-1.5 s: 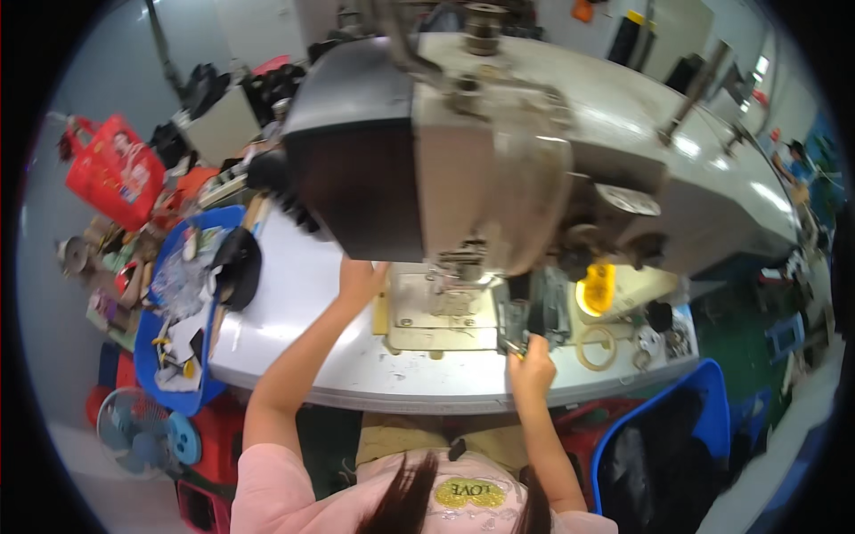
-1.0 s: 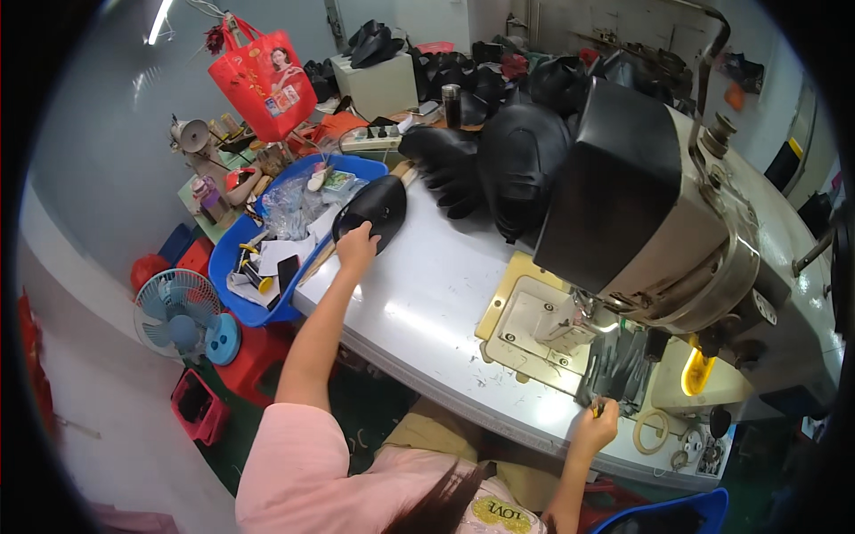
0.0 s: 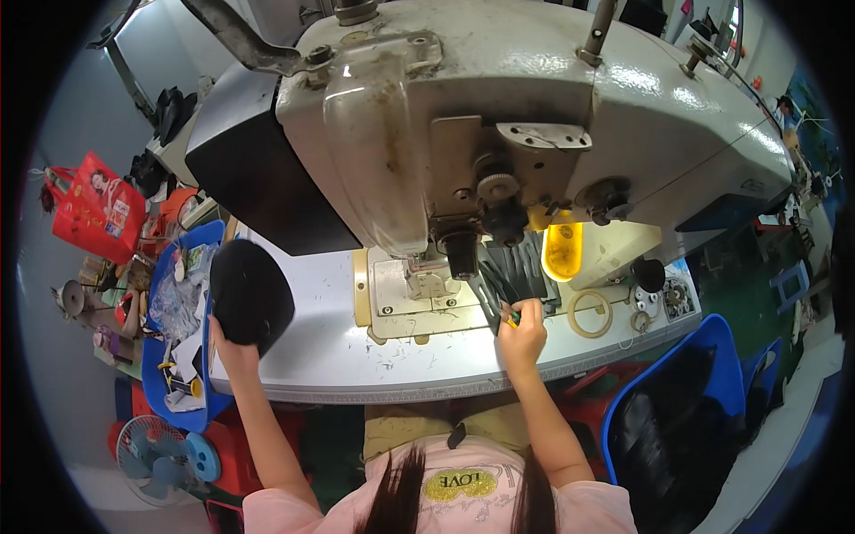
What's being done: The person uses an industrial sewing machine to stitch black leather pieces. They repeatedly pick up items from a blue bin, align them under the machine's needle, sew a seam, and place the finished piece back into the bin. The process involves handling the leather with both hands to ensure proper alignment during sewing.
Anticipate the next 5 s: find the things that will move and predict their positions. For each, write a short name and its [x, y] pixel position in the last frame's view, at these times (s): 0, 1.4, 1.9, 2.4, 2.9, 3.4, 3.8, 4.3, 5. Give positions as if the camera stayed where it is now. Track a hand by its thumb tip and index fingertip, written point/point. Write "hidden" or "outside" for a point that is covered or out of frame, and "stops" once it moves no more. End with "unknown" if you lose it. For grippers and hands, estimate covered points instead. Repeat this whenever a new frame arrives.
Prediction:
black leather shoe upper: [250, 295] [395, 338] [398, 338] [382, 322] [394, 320] [413, 321] [417, 317] [420, 322] [399, 318]
black leather strap: [493, 296] [417, 372] [396, 381] [371, 373] [370, 363] [379, 344] [372, 334] [381, 301] [369, 281]
yellow-green thread snips: [510, 318] [467, 342] [493, 310] [456, 306] [462, 290] [481, 283] [497, 286] [499, 278] [493, 278]
left hand: [213, 316]/[225, 296] [435, 355]/[436, 357] [419, 359]/[424, 344] [397, 338]/[399, 321] [402, 332]/[401, 316] [415, 307]/[416, 295] [413, 292]/[415, 275] [422, 268]/[421, 242] [412, 240]/[411, 207]
right hand: [507, 311]/[516, 311] [446, 348]/[454, 341] [461, 325]/[471, 286] [414, 336]/[413, 319] [420, 322]/[420, 286] [439, 304]/[441, 284] [464, 296]/[463, 293] [472, 274]/[472, 268] [459, 277]/[475, 261]

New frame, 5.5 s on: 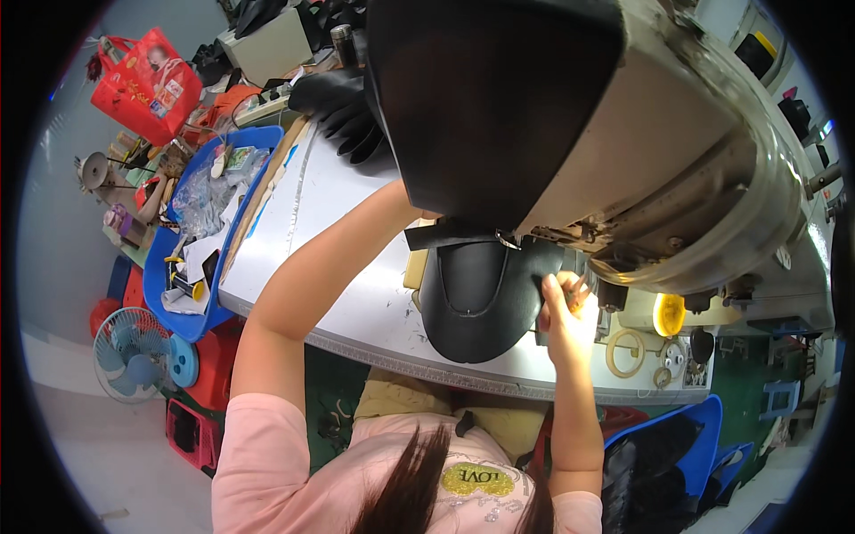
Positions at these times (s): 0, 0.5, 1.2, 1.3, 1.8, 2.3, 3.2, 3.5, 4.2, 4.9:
black leather shoe upper: [481, 294] [482, 292] [485, 293] [485, 293] [482, 306] [483, 305] [470, 304] [416, 323] [480, 305] [437, 299]
black leather strap: [452, 234] [452, 234] [452, 235] [454, 235] [453, 249] [455, 251] [415, 349] [423, 353] [445, 363] [426, 344]
yellow-green thread snips: [577, 294] hidden hidden hidden [693, 377] [667, 367] [604, 342] [484, 373] [571, 327] [517, 366]
left hand: [512, 235]/[522, 205] [514, 239]/[525, 213] [511, 242]/[524, 221] [511, 242]/[523, 221] [508, 250]/[519, 231] [508, 252]/[518, 232] [459, 309]/[477, 272] [430, 382]/[425, 373] [428, 340]/[450, 322] [418, 340]/[443, 337]

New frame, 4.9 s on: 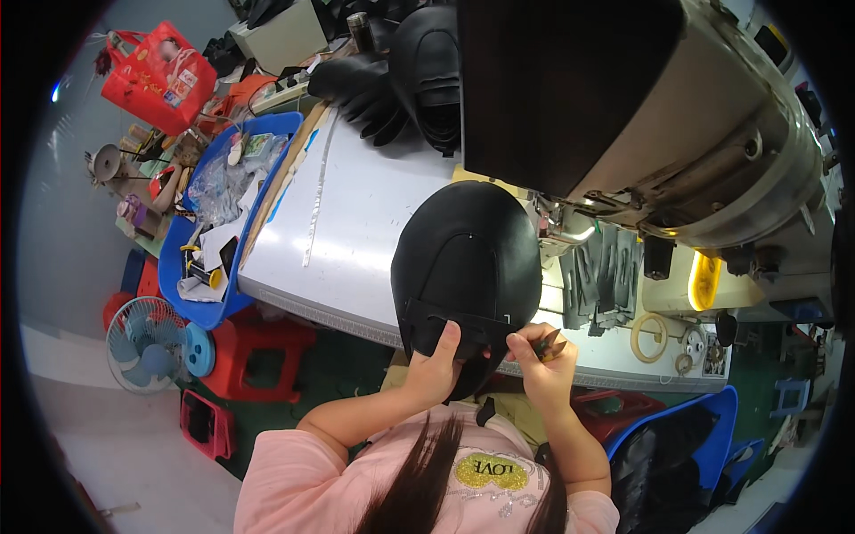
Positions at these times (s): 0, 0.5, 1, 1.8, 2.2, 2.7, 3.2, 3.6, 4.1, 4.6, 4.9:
black leather shoe upper: [468, 278] [472, 281] [503, 294] [512, 297] [512, 298] [508, 315] [502, 321] [509, 295] [531, 281] [545, 277] [545, 277]
black leather strap: [457, 324] [459, 322] [472, 339] [493, 338] [494, 340] [495, 354] [491, 355] [496, 334] hidden hidden hidden
yellow-green thread snips: [548, 346] [537, 340] hidden hidden hidden hidden hidden hidden [590, 274] [609, 271] [611, 270]
left hand: [448, 320]/[474, 317] [466, 324]/[475, 309] [477, 333]/[489, 323] [483, 353]/[500, 345] [484, 359]/[501, 344] [456, 309]/[456, 274] [444, 313]/[471, 302] [463, 360]/[476, 342] [507, 273]/[520, 268] [526, 245]/[539, 236] [525, 240]/[538, 236]
right hand: [510, 336]/[514, 344] [504, 335]/[520, 328] [518, 344]/[523, 303] [531, 326]/[524, 312] [531, 330]/[525, 310] [534, 356]/[530, 307] [547, 355]/[535, 311] [523, 337]/[525, 287] [550, 276]/[551, 262] [578, 266]/[592, 283] [578, 266]/[594, 284]

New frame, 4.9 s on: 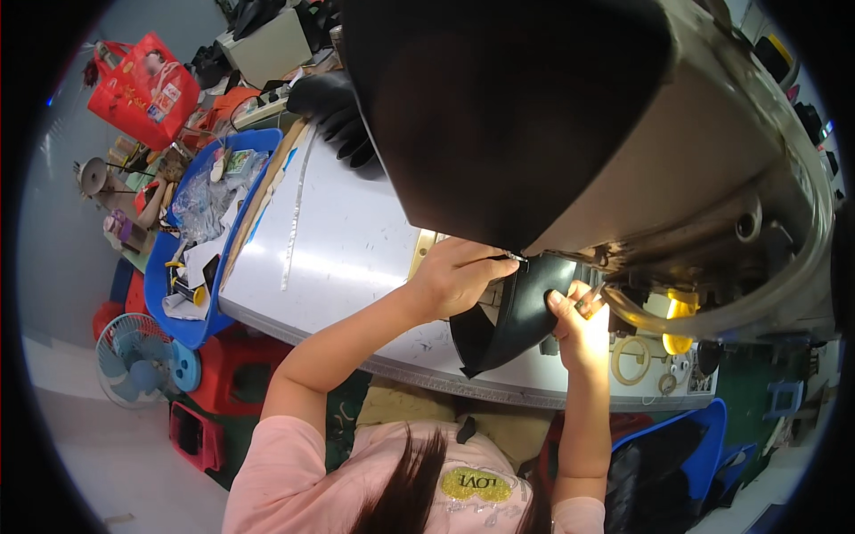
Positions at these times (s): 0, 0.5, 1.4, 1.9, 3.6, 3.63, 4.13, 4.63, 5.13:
black leather shoe upper: [518, 307] [523, 298] [522, 299] [520, 298] [426, 361] [402, 356] [421, 354] [343, 230] [357, 144]
black leather strap: hidden hidden hidden hidden hidden hidden hidden [342, 240] [352, 172]
yellow-green thread snips: [589, 298] hidden hidden [699, 382] [579, 351] [558, 347] [467, 316] [499, 343] [503, 349]
left hand: [497, 270]/[510, 267] [487, 244]/[502, 246] [496, 246]/[506, 245] [496, 247]/[503, 247] [416, 315]/[420, 306] [411, 321]/[414, 312] [423, 324]/[429, 312] [362, 281]/[350, 274] [398, 239]/[387, 228]
right hand: [554, 294]/[571, 312] [576, 302]/[578, 301] [822, 346]/[825, 342] [700, 370]/[702, 354] [584, 363]/[604, 333] [549, 363]/[570, 336] [463, 331]/[479, 329] [487, 354]/[504, 348] [492, 357]/[507, 352]

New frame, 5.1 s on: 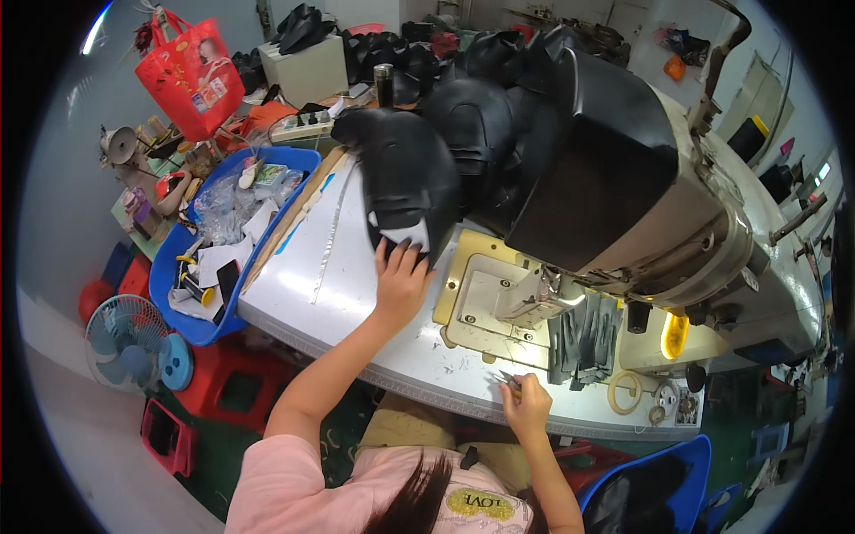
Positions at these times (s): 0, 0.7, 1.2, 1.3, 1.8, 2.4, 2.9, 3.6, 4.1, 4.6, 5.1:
black leather shoe upper: [407, 180] [477, 126] hidden hidden hidden hidden hidden hidden hidden hidden hidden
black leather strap: [399, 204] [467, 148] hidden hidden hidden hidden hidden hidden hidden hidden hidden
yellow-green thread snips: [509, 382] [506, 386] [502, 376] [501, 375] [535, 356] [540, 380] stops
left hand: [431, 271]/[424, 260] [469, 205]/[475, 180] [461, 182]/[461, 159] [455, 183]/[455, 162] [438, 212]/[438, 192] [414, 246]/[407, 221] [419, 262]/[403, 233] [408, 273]/[401, 250] [409, 272]/[401, 251] [394, 268]/[388, 252] [399, 267]/[393, 251]
right hand: [503, 387]/[517, 382] [501, 389]/[514, 384] [497, 384]/[511, 383] [496, 382]/[511, 380] [521, 379]/[534, 360] [641, 530]/outside outside outside outside outside outside

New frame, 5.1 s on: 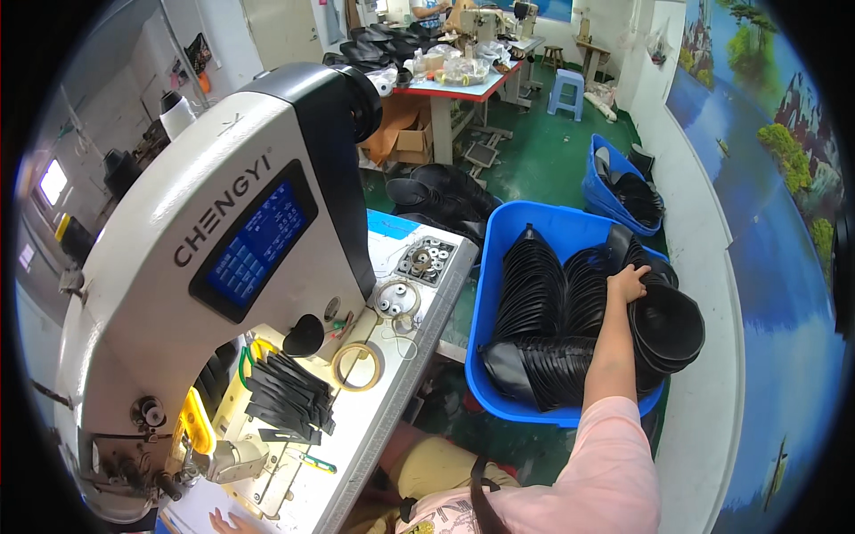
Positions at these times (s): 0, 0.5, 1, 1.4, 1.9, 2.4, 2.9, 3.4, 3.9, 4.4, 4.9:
stack of black leather shoe uppers: [655, 304] [608, 305] [608, 307] [601, 303] [593, 316] [590, 345] [392, 506] outside outside outside outside
left hand: [232, 512]/[219, 512] [282, 518]/[264, 504] [459, 365]/[462, 351] [485, 290]/[486, 305] [502, 305]/[534, 312] [514, 384]/[533, 381] outside outside outside outside outside
right hand: [617, 280]/[633, 271] [582, 331]/[592, 318] [609, 309]/[641, 299] [601, 288]/[617, 295] [616, 317]/[621, 307] [623, 357]/[635, 336] [446, 526]/[420, 503] outside [258, 522]/[262, 521] [317, 446]/[318, 437] [327, 450]/[321, 445]

